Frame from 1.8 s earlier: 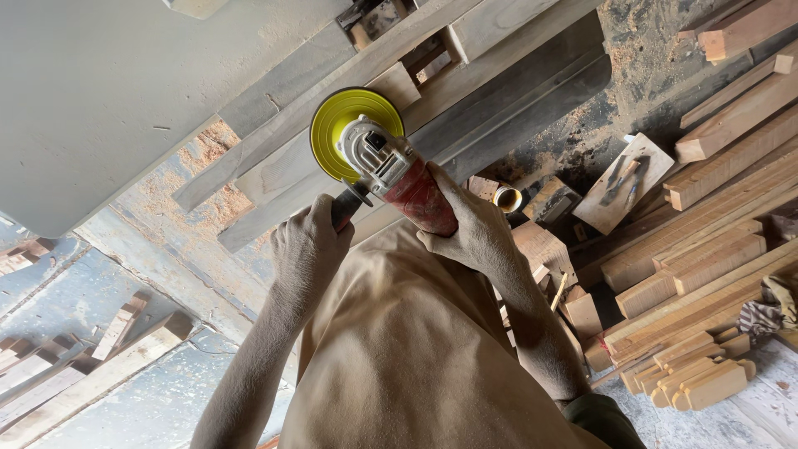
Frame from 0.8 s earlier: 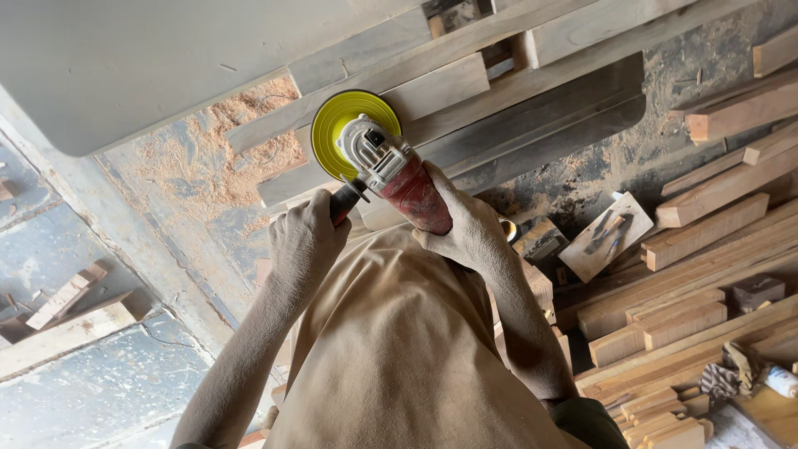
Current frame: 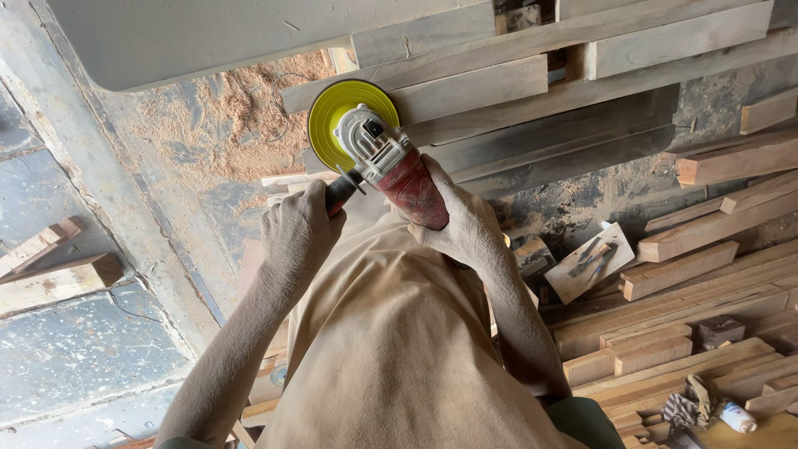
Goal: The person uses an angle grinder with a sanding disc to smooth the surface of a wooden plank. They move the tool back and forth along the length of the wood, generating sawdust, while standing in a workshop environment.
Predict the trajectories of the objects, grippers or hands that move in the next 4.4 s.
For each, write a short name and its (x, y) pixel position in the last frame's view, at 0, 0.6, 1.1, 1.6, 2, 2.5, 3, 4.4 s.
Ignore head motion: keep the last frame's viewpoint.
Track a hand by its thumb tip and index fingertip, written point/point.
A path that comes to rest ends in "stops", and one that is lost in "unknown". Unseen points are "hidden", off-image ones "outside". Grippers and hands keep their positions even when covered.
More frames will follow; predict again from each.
red angle grinder with yellow sanding disc: (385, 160) (355, 166) (307, 201) (338, 184) (354, 175) (406, 154) (457, 148) (682, 89)
left hand: (336, 207)/(323, 202) (311, 217)/(296, 216) unknown
right hand: (412, 228)/(428, 151) (390, 231)/(400, 153) (374, 264)/(354, 182) (396, 260)/(387, 169) (405, 253)/(418, 158) (431, 233)/(463, 158) (461, 221)/(498, 167) (659, 162)/(689, 122)

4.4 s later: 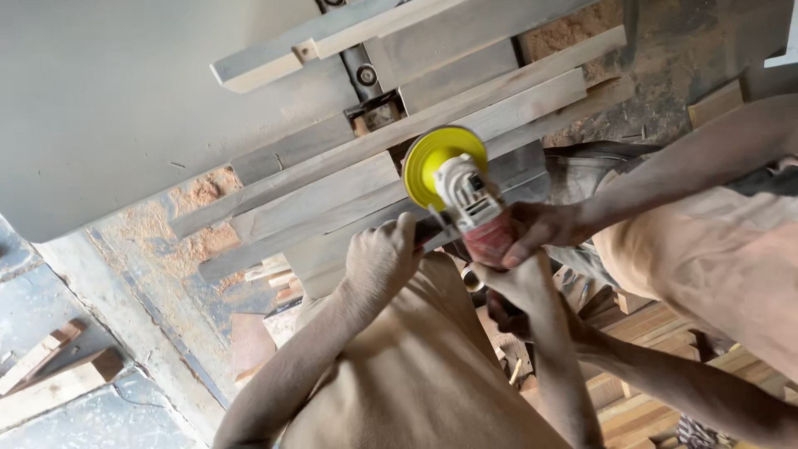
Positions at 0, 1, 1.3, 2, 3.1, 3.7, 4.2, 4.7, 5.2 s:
red angle grinder with yellow sanding disc: (474, 210) (448, 175) (369, 213) (254, 295) (301, 276) (369, 248) (419, 227) (478, 204) (387, 279)
left hand: (420, 242)/(402, 232) (397, 222)/(383, 219) (333, 262)/(316, 273) (246, 338)/(236, 339) (284, 326)/(274, 334) (351, 296)/(341, 300) (395, 281)/(386, 280) (447, 261)/(433, 257) (365, 338)/(353, 341)
right hand: (473, 265)/(487, 232) (557, 255)/(572, 235) (463, 283)/(485, 246) (331, 334)/(332, 307) (380, 314)/(385, 286) (446, 292)/(455, 260) (499, 272)/(511, 238) (555, 252)/(576, 225) (457, 323)/(467, 269)

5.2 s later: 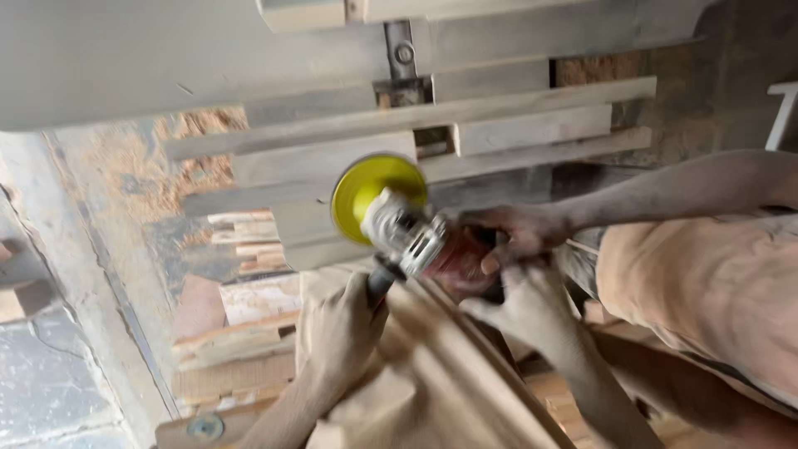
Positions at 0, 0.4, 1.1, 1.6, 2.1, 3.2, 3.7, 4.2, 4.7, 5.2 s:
red angle grinder with yellow sanding disc: (418, 242) (305, 244) (293, 201) (350, 172) (389, 169) (326, 196) (309, 204) (332, 198) (377, 195) (417, 200)
left hand: (384, 291)/(371, 291) (284, 295)/(276, 293) (282, 263)/(271, 268) (339, 234)/(326, 234) (375, 232)/(363, 231) (327, 254)/(311, 255) (317, 263)/(302, 265) (337, 259)/(320, 260) (374, 257)/(357, 257) (408, 257)/(389, 257)
right hand: (469, 302)/(495, 253) (354, 285)/(348, 222) (334, 240)/(323, 180) (382, 214)/(371, 156) (423, 209)/(411, 151) (369, 233)/(349, 174) (352, 241)/(326, 182) (371, 237)/(349, 176) (416, 237)/(397, 177) (450, 243)/(438, 183)

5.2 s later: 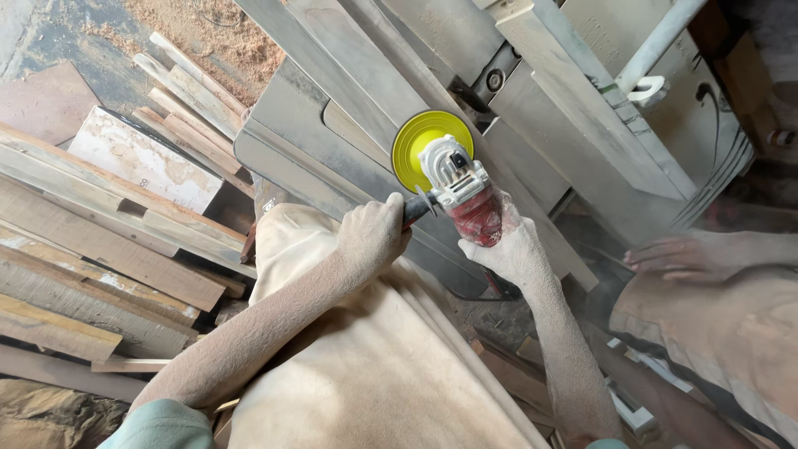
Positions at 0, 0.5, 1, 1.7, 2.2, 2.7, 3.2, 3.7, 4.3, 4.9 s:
red angle grinder with yellow sanding disc: (461, 190) (505, 217) (468, 180) (421, 118) (505, 216) (426, 126) (529, 259) (524, 325) (549, 319) (510, 259)
left hand: (406, 228)/(391, 215) (440, 243)/(429, 230) (399, 199)/(386, 192) (363, 165)/(349, 154) (445, 240)/(435, 227) (377, 176)/(360, 170) (466, 267)/(460, 251) (492, 299)/(494, 286) (521, 291)/(524, 278) (476, 239)/(477, 228)
right hand: (462, 244)/(488, 191) (494, 269)/(525, 226) (457, 237)/(491, 187) (430, 182)/(454, 125) (501, 265)/(524, 222) (442, 196)/(465, 134) (510, 307)/(544, 274) (493, 349)/(515, 343) (519, 339)/(545, 335) (483, 292)/(513, 276)

